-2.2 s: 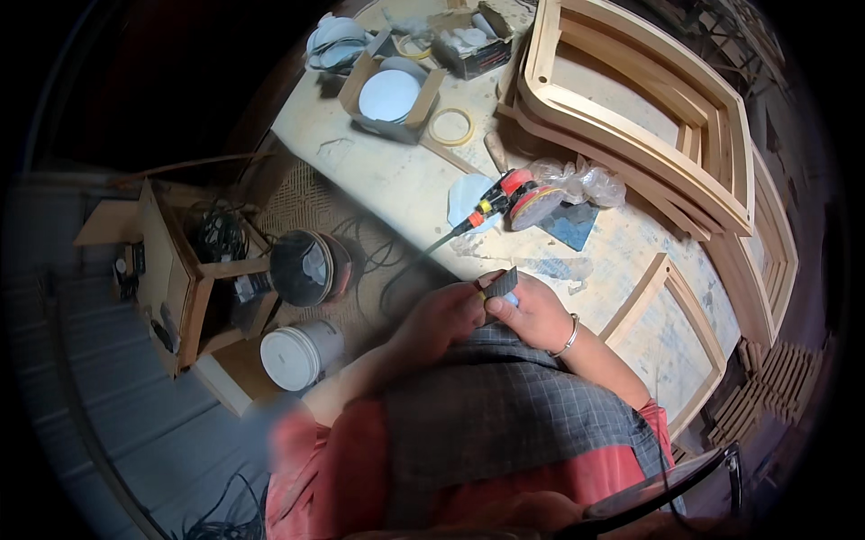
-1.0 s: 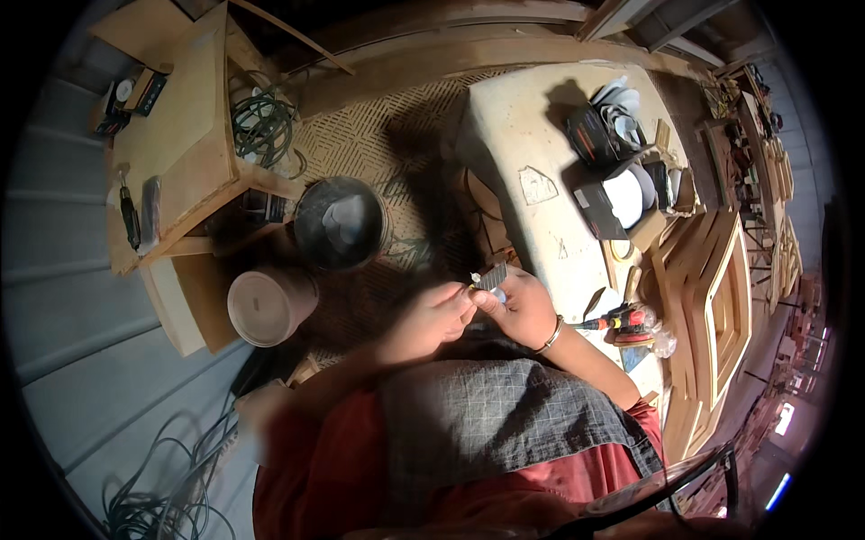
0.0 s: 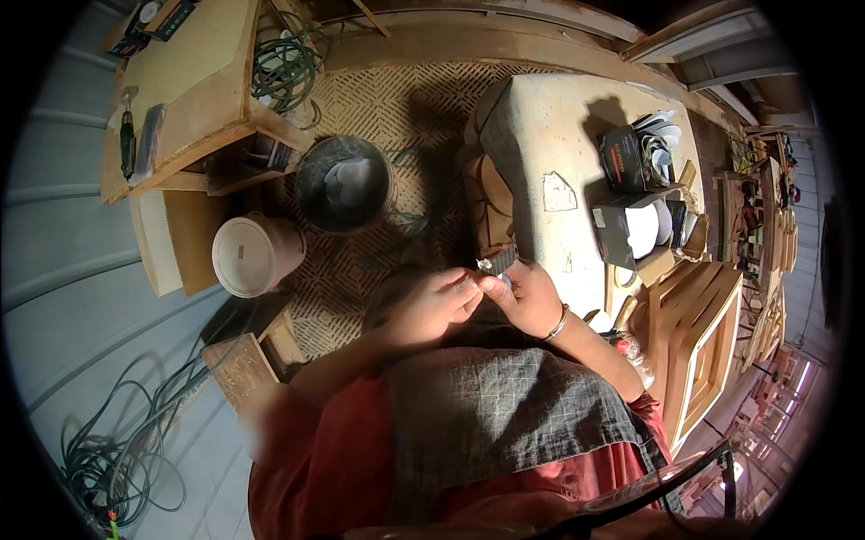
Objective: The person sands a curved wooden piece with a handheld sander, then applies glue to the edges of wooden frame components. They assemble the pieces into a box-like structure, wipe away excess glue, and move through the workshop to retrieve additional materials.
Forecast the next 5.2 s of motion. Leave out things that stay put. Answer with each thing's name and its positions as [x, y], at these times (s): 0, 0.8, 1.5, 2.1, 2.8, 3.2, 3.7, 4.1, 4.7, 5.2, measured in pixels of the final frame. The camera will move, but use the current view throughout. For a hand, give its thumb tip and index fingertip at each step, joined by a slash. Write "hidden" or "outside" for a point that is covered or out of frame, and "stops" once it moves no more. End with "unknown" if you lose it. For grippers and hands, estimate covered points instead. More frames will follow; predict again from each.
yellow utility knife: [476, 275] [341, 289] [323, 306] [334, 291] [353, 268] [505, 249] [619, 274] hidden hidden hidden
white plastic glue bottle: [500, 279] [401, 232] [382, 218] [386, 218] [422, 222] [568, 289] [599, 357] [601, 329] [630, 313] [635, 315]
white plastic glue bottle: hidden hidden hidden hidden hidden hidden [710, 246] [682, 232] [716, 239] [728, 243]
left hand: [477, 279]/[472, 304] [349, 299]/[359, 315] [334, 311]/[344, 323] [346, 296]/[356, 305] [363, 291]/[367, 281] [491, 264]/[498, 258] [672, 246]/[673, 241] [676, 230]/[671, 213] [702, 230]/[702, 217] [716, 232]/[715, 220]
right hand: [476, 285]/[489, 274] [379, 225]/[390, 239] [364, 211]/[371, 223] [369, 208]/[376, 222] [425, 234]/[419, 229] [556, 290]/[563, 281] [599, 355]/[595, 346] [602, 331]/[597, 324] [633, 313]/[625, 305] [640, 314]/[628, 308]

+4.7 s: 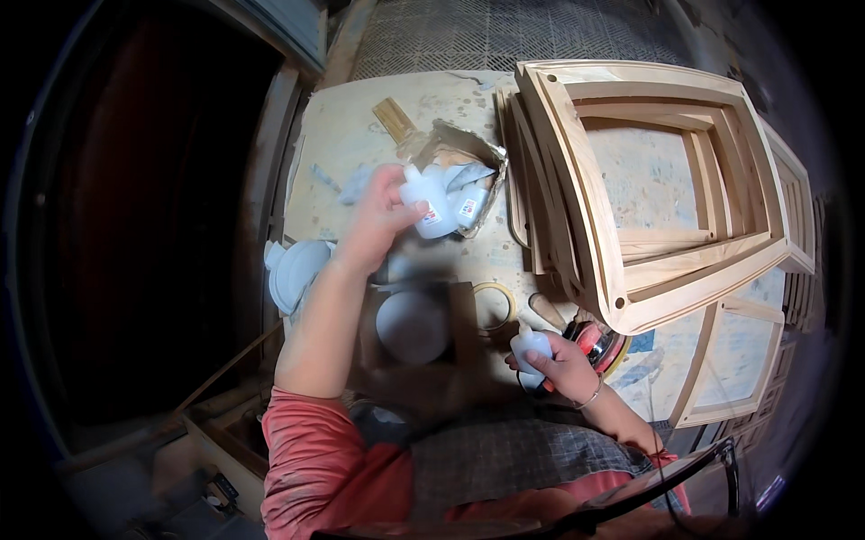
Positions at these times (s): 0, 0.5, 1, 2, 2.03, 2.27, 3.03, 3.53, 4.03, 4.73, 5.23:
white plastic glue bottle: [428, 204] [423, 194] [529, 376] [530, 366] [531, 365] [522, 367] [531, 372] [530, 367] [533, 359] stops
white plastic glue bottle: [469, 205] [469, 205] [469, 205] [453, 197] [467, 217] [516, 343] [517, 354] [519, 350] stops
white plastic glue bottle: hidden hidden hidden [434, 178] [434, 178] [434, 178] [426, 177] [426, 178] [447, 192] stops
left hand: [425, 205]/[416, 175] [419, 191]/[409, 166] [454, 202]/[448, 192] [445, 204]/[437, 202] [455, 226]/[449, 221] [431, 204]/[432, 198] [422, 186]/[425, 185] [429, 187]/[434, 182] [448, 196]/[455, 195] [449, 180]/[445, 177] [430, 156]/[433, 155]
right hand: [526, 356]/[519, 348] [533, 346]/[528, 341] [525, 364]/[509, 341] [535, 354]/[526, 339] [538, 353]/[530, 337] [540, 363]/[531, 347] [528, 369]/[515, 325] [533, 360]/[523, 334] [534, 357]/[528, 330] [533, 353]/[530, 311] [532, 348]/[525, 324]

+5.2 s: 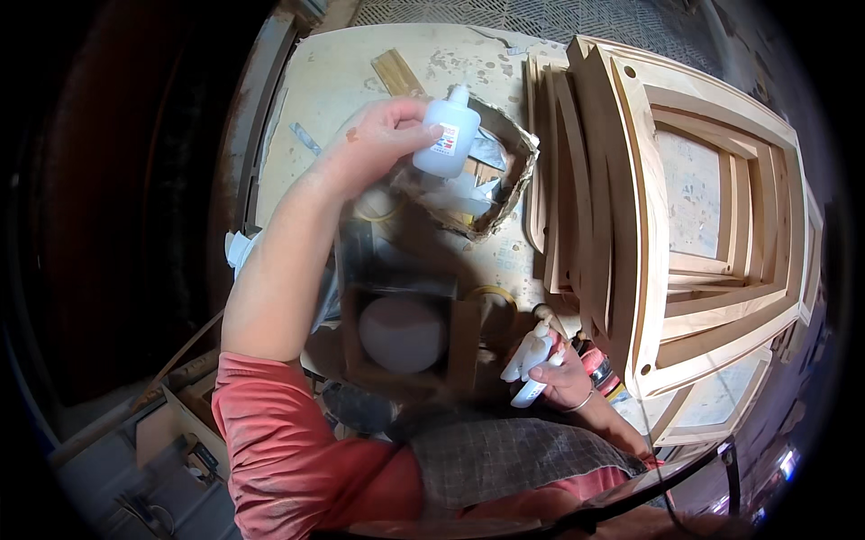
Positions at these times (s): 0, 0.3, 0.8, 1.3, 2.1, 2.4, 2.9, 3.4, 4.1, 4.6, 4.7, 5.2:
white plastic glue bottle: [537, 354] [537, 354] [547, 378] [538, 377] [537, 383] [535, 409] [551, 481] [590, 505] [655, 526] [653, 516] [652, 515] [684, 502]
white plastic glue bottle: [532, 387] [532, 388] [539, 402] [526, 400] [527, 415] [525, 446] [524, 503] [565, 524] [642, 538] [643, 523] [642, 523] [676, 508]
white plastic glue bottle: [518, 360] [518, 361] [528, 382] [518, 378] [517, 386] [516, 414] [530, 480] [583, 501] [664, 518] hidden hidden hidden
white plastic glue bottle: [454, 194] [454, 194] [454, 194] [471, 182] [460, 144] [460, 144] [460, 144] [460, 144] hidden hidden hidden hidden
white plastic glue bottle: [446, 136] [439, 122] [531, 338] [518, 337] [520, 342] [513, 377] [531, 465] [580, 499] [668, 514] hidden hidden hidden
left hand: [443, 134]/[445, 130] [439, 130]/[439, 122] [500, 271]/[500, 266] [460, 192]/[460, 185] [515, 358]/[520, 335] [496, 392]/[505, 370] [518, 432]/[532, 406] [589, 471]/[613, 458] [667, 495]/[682, 487] [690, 470]/[697, 467] [685, 463]/[688, 463] [719, 454]/[721, 449]
right hand: [533, 371]/[527, 339] [533, 373]/[526, 339] [549, 398]/[534, 362] [527, 397]/[525, 367] [527, 403]/[521, 366] [528, 431]/[519, 385] [540, 493]/[546, 453] [573, 514]/[589, 493] [653, 531]/[662, 516] [654, 519]/[654, 512] [653, 518]/[652, 513] [685, 504]/[683, 500]

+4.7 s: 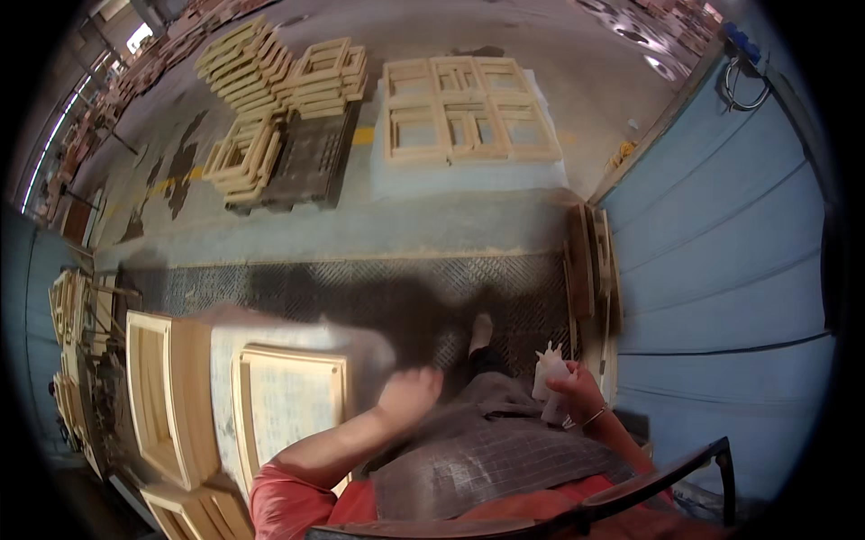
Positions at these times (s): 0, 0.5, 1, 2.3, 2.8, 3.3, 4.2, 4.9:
white plastic glue bottle: [550, 375] [545, 234] [493, 163] [258, 139] [175, 155] [176, 160] [184, 159] [194, 114]
white plastic glue bottle: [556, 408] [556, 264] hidden hidden [180, 154] hidden hidden hidden
left hand: [424, 397]/[431, 375] [409, 286]/[408, 273] [348, 205]/[347, 201] [184, 163]/[184, 159] [197, 280]/[201, 286] [156, 285]/[159, 290] [130, 243]/[132, 246] [155, 157]/[156, 160]
right hand: [551, 380]/[550, 366] [547, 238]/[546, 232] [491, 158]/[489, 158] [252, 137]/[259, 140] [174, 148]/[176, 155] [173, 154]/[178, 159] [183, 154]/[188, 155] [189, 117]/[196, 113]

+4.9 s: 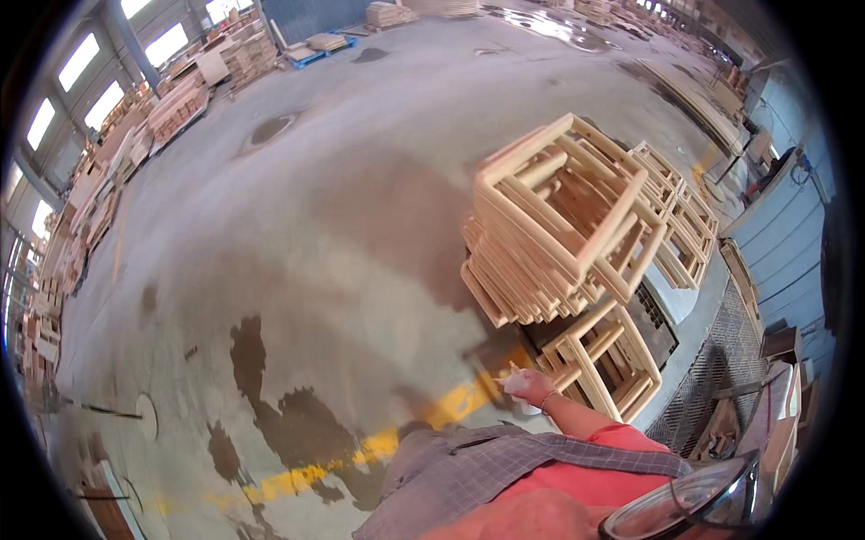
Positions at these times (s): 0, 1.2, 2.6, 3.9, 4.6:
white plastic glue bottle: [520, 385] hidden [500, 122] hidden [586, 65]
left hand: [375, 501]/[375, 502] [279, 249]/[279, 255] [417, 87]/[416, 91] [528, 36]/[528, 39] [523, 49]/[523, 51]
right hand: [512, 397]/[515, 379] [437, 304]/[451, 315] [495, 116]/[503, 127] [570, 90]/[573, 95] [583, 64]/[588, 66]

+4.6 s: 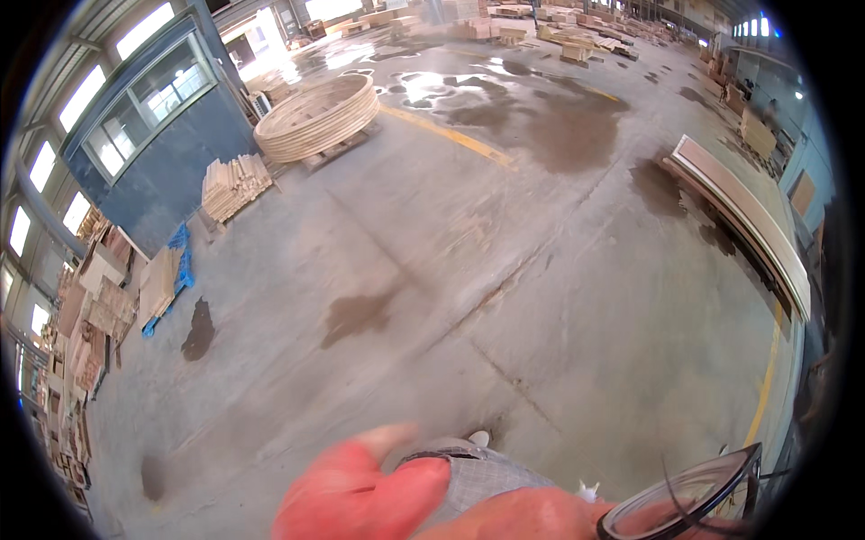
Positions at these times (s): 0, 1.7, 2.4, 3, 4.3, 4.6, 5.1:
white plastic glue bottle: [588, 494] [661, 194] [673, 190] [673, 130] [685, 112] [691, 118] [687, 101]
left hand: [410, 439]/[414, 435] [548, 190]/[543, 195] [605, 106]/[605, 109] [601, 120]/[598, 123] [640, 90]/[639, 92] [648, 85]/[647, 87] [641, 87]/[639, 88]
right hand: [578, 495]/[593, 491] [657, 189]/[664, 199] [668, 184]/[671, 193] [669, 126]/[674, 133] [682, 109]/[685, 115] [688, 115]/[690, 119] [684, 99]/[688, 103]

